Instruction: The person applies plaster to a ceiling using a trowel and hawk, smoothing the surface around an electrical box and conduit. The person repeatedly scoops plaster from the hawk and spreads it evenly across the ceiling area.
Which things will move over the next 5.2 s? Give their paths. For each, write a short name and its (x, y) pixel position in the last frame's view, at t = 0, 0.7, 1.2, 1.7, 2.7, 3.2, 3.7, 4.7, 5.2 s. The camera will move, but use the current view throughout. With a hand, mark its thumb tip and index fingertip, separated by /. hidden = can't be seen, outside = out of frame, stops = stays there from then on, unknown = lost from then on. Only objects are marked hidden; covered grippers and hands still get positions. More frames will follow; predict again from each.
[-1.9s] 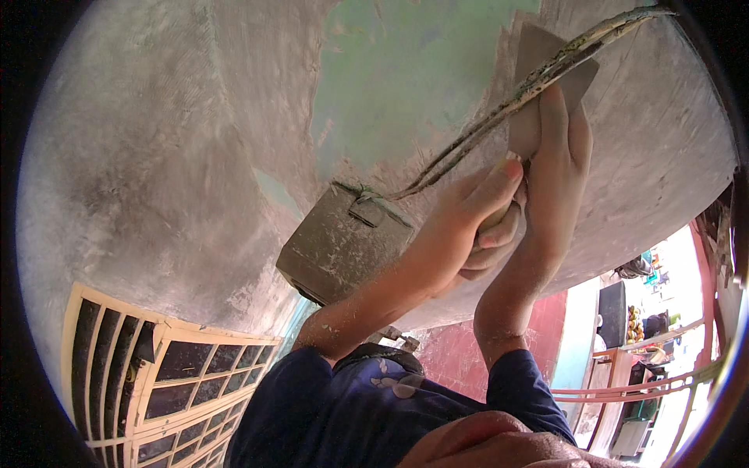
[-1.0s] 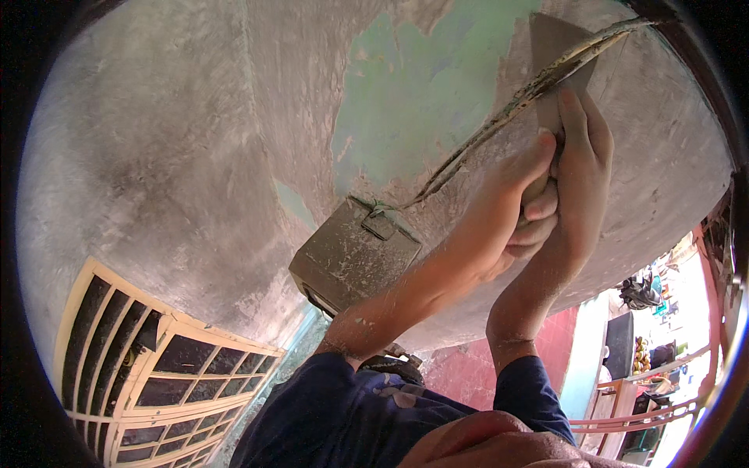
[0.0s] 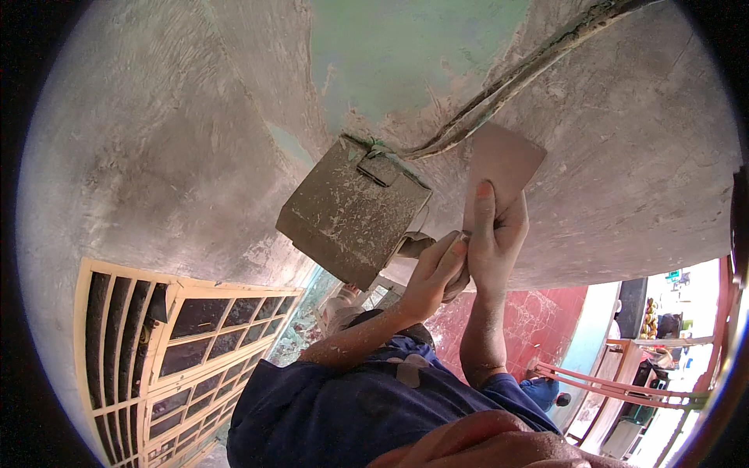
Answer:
metal putty knife: (497, 175) (483, 167) (488, 146) (440, 192) (448, 203) (456, 198) (465, 196) (469, 167) (467, 158)
left hand: (457, 240)/(474, 254) (427, 236)/(453, 257) (430, 230)/(452, 252) (405, 249)/(428, 266) (419, 256)/(438, 279) (432, 262)/(441, 287) (441, 256)/(450, 278) (447, 230)/(464, 256) (442, 228)/(476, 236)
right hand: (484, 184)/(481, 185) (465, 170)/(476, 154) (472, 164)/(472, 148) (427, 203)/(431, 194) (446, 207)/(449, 195) (452, 199)/(471, 183) (460, 197)/(489, 178) (470, 163)/(481, 160) (460, 158)/(470, 156)

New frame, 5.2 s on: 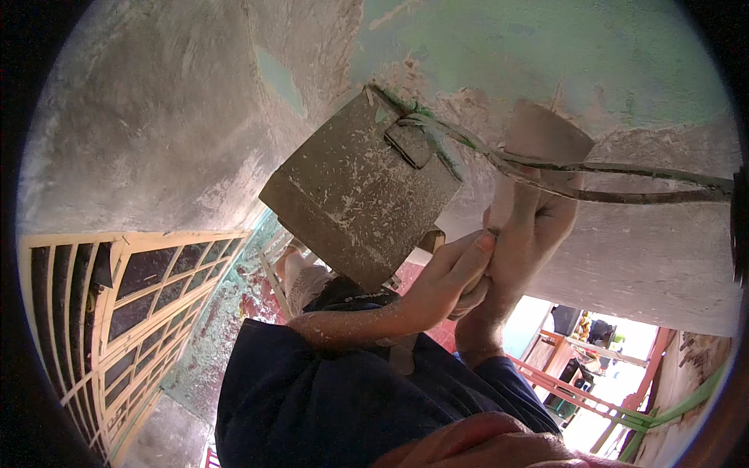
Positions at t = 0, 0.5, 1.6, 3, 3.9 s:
metal putty knife: (527, 173) (525, 171) (568, 163) (567, 183) (579, 183)
left hand: (483, 245)/(503, 252) (482, 241)/(500, 265) (516, 242)/(523, 272) (514, 262)/(506, 297) (530, 256)/(524, 289)
right hand: (524, 173)/(528, 170) (521, 171)/(526, 166) (568, 168)/(573, 156) (569, 201)/(575, 176) (595, 193)/(589, 170)

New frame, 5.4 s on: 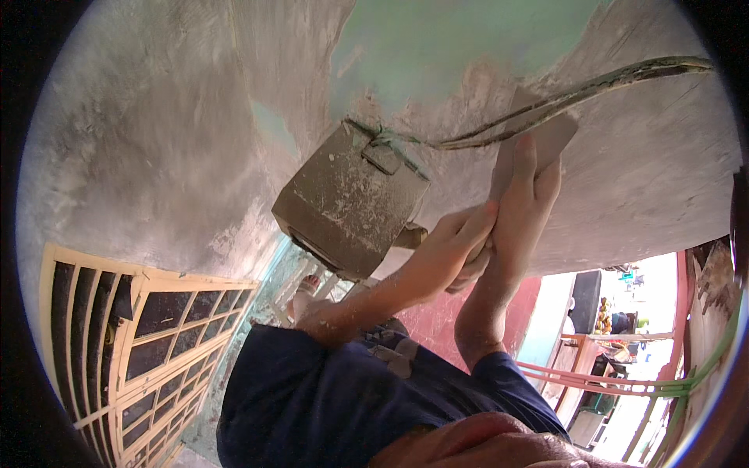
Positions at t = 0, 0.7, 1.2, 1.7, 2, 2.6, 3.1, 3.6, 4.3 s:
metal putty knife: (527, 140) (535, 124) (570, 106) (577, 91) (589, 60) (598, 109) (466, 280) (488, 230) (436, 138)
left hand: (497, 195)/(504, 236) (510, 174)/(516, 223) (540, 165)/(535, 219) (547, 139)/(545, 209) (563, 109)/(563, 182) (567, 168)/(557, 211) (408, 326)/(401, 331) (477, 280)/(483, 235) (471, 220)/(438, 164)
right hand: (535, 125)/(521, 122) (547, 115)/(535, 107) (574, 97)/(556, 86) (584, 73)/(560, 65) (590, 54)/(571, 50) (601, 137)/(590, 121) (469, 283)/(465, 280) (498, 254)/(479, 238) (459, 197)/(448, 158)

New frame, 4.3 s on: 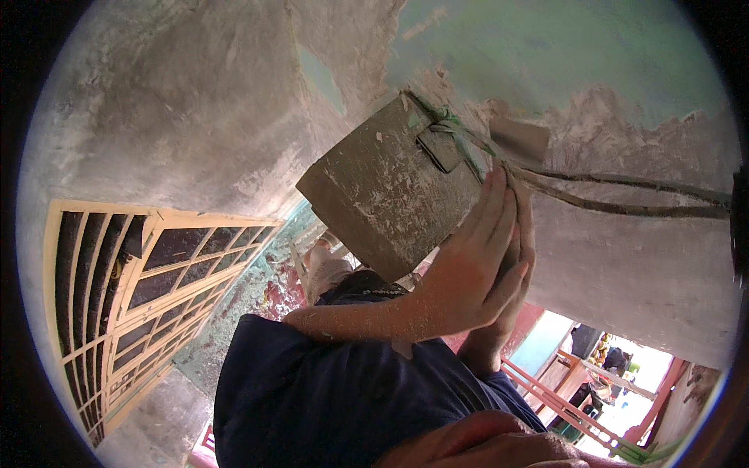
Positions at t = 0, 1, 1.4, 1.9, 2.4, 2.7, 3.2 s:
metal putty knife: (513, 158) (539, 159) (550, 174) (551, 155) (521, 281) (475, 286) (437, 150)
left hand: (522, 268)/(506, 190) (532, 268)/(534, 191) (541, 285)/(544, 203) (545, 269)/(545, 188) (391, 292)/(417, 285) (317, 217)/(354, 202) (257, 203)/(284, 190)
right hand: (519, 244)/(519, 185) (520, 287)/(532, 248) (532, 275)/(545, 235) (544, 242)/(554, 203) (518, 304)/(513, 282) (469, 304)/(469, 263) (456, 203)/(451, 171)

